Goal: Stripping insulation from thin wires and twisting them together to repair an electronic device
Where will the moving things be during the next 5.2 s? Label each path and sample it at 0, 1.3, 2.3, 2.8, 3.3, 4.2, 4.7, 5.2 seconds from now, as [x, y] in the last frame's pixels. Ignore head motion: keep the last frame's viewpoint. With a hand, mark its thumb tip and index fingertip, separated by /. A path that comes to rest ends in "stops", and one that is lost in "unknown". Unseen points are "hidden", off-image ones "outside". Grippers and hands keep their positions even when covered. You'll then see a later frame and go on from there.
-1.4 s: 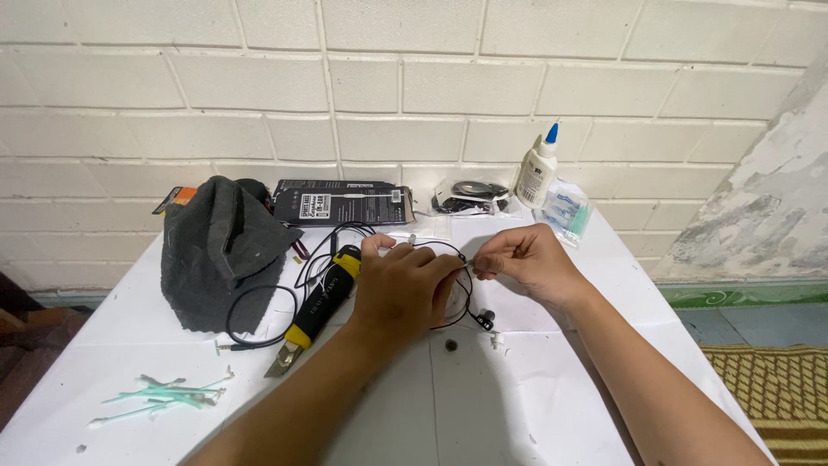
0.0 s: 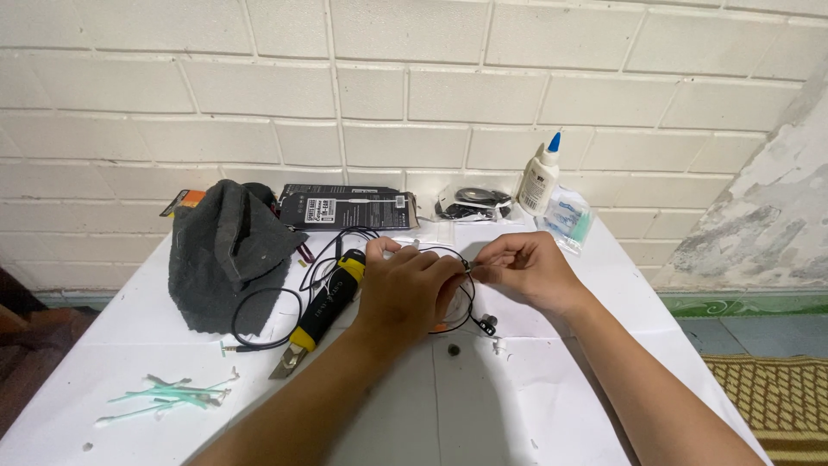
left hand: [459, 275]/[459, 271] [453, 262]/[464, 254] [460, 269]/[470, 257] [411, 300]/[435, 279] [195, 395]/[199, 394] outside/[371, 460] unknown
right hand: [472, 276]/[472, 258] [467, 278]/[467, 256] [468, 283]/[467, 267] [476, 268]/[471, 254] [485, 264]/[473, 256] [474, 270]/[472, 265] [469, 265]/[471, 261] [470, 258]/[473, 255]

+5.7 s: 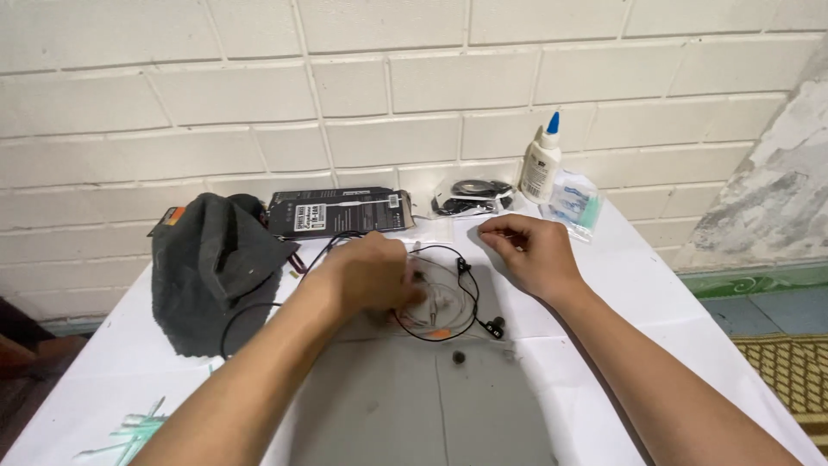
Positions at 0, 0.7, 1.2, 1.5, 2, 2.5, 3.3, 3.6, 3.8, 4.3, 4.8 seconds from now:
pink pen-shaped tool: [425, 273] [458, 254] [451, 268] [467, 244] [480, 232] [468, 248] [405, 240] [411, 242] [415, 240] [457, 247] [445, 254]
thin grey-white cable: [436, 300] [474, 337] [451, 320] [451, 316] [440, 307] [458, 313] [450, 312] [451, 312] [449, 312] [474, 315] [472, 316]
left hand: [422, 285]/[389, 279] [449, 261]/[432, 246] unknown
right hand: [484, 238]/[481, 227] [464, 237]/[456, 235] [470, 228]/[464, 228] [492, 218]/[482, 220] [508, 210]/[500, 215] [497, 223]/[487, 228] [477, 243]/[473, 231] [479, 242]/[473, 231] [483, 245]/[479, 228] [490, 220]/[488, 211] [466, 251]/[466, 234]

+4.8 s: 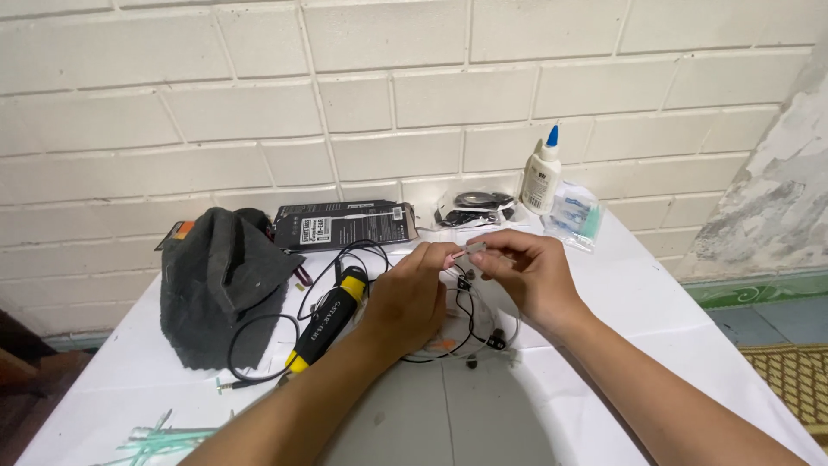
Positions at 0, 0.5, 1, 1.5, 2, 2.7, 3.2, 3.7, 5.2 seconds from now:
left hand: [432, 281]/[454, 254] [440, 283]/[458, 258] [453, 269]/[457, 255] [454, 274]/[454, 259] [458, 272]/[457, 267] [457, 273]/[452, 277] [453, 268]/[448, 271] [452, 271]/[448, 275] [458, 276]/[455, 271]
right hand: [470, 258]/[470, 241] [461, 264]/[462, 255] [476, 266]/[475, 252] [477, 264]/[476, 244] [488, 254]/[486, 231] [471, 271]/[465, 254] [466, 274]/[467, 248] [465, 274]/[467, 247] [465, 268]/[463, 265]

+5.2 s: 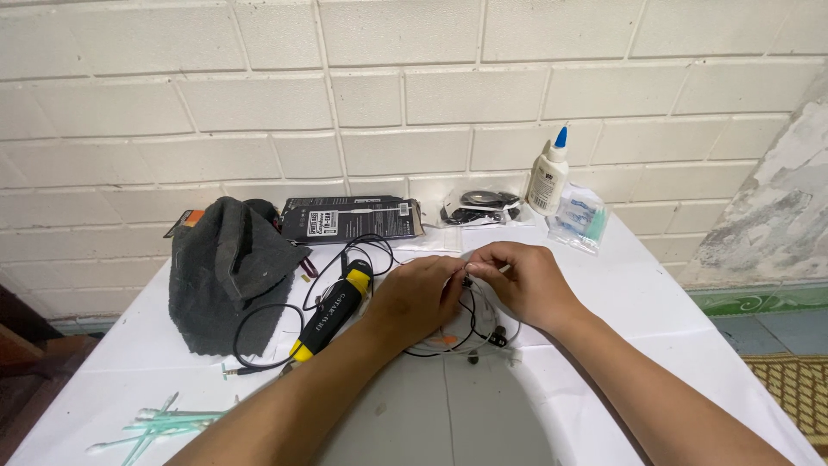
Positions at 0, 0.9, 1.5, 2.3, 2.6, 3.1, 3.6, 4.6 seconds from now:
right hand: [471, 265]/[469, 261] [472, 267]/[470, 276] [475, 284]/[471, 258] [479, 269]/[479, 248] [476, 269]/[471, 258] [474, 270]/[468, 266] [474, 268]/[466, 275] [474, 265]/[479, 286]

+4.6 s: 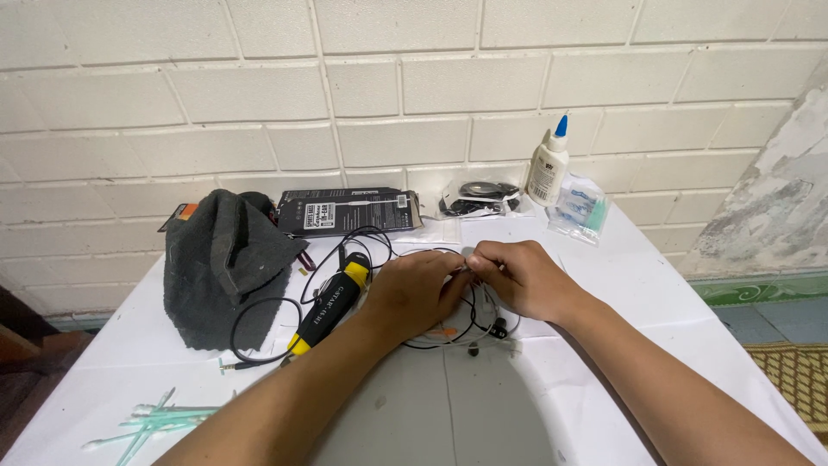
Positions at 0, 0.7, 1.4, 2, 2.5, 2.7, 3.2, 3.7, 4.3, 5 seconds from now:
right hand: [473, 257]/[479, 278] [468, 267]/[463, 261] [478, 252]/[485, 269] [484, 241]/[488, 266] [477, 250]/[482, 273] [477, 250]/[483, 271] [471, 255]/[470, 261] [473, 260]/[468, 246] [475, 262]/[473, 259] [477, 262]/[472, 257]

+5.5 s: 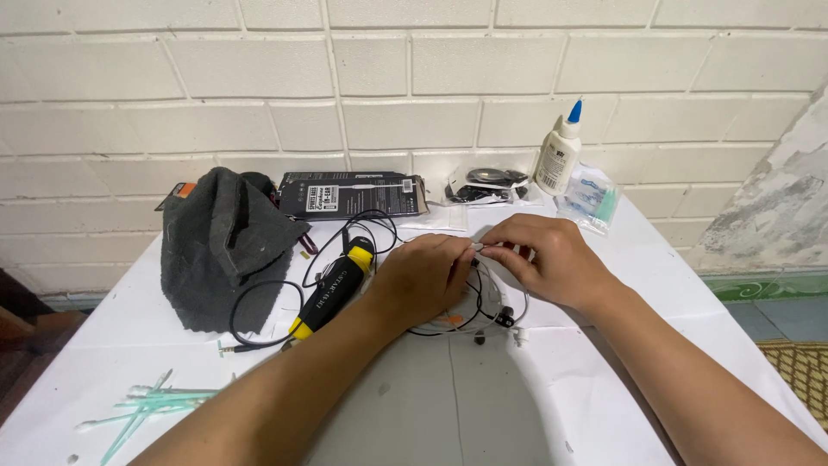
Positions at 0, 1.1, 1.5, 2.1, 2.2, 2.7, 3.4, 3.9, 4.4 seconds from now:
pink pen-shaped tool: hidden hidden hidden hidden hidden [471, 241] [456, 249] [444, 256] [444, 256]
thin grey-white cable: [485, 302] [485, 299] [482, 301] [484, 298] [484, 298] [487, 298] [468, 293] [453, 289] [453, 289]
left hand: [471, 252]/[466, 254] [469, 252]/[461, 252] [469, 254]/[457, 258] [467, 247]/[465, 252] [466, 244]/[466, 250] [472, 247]/[461, 250] [506, 320]/[512, 300] unknown
right hand: [486, 250]/[481, 245] [485, 244]/[471, 229] [482, 247]/[470, 232] [481, 247]/[468, 240] [482, 242]/[469, 236] [484, 247]/[477, 228] [493, 225]/[479, 213] [495, 220]/[478, 219] [490, 226]/[471, 220]

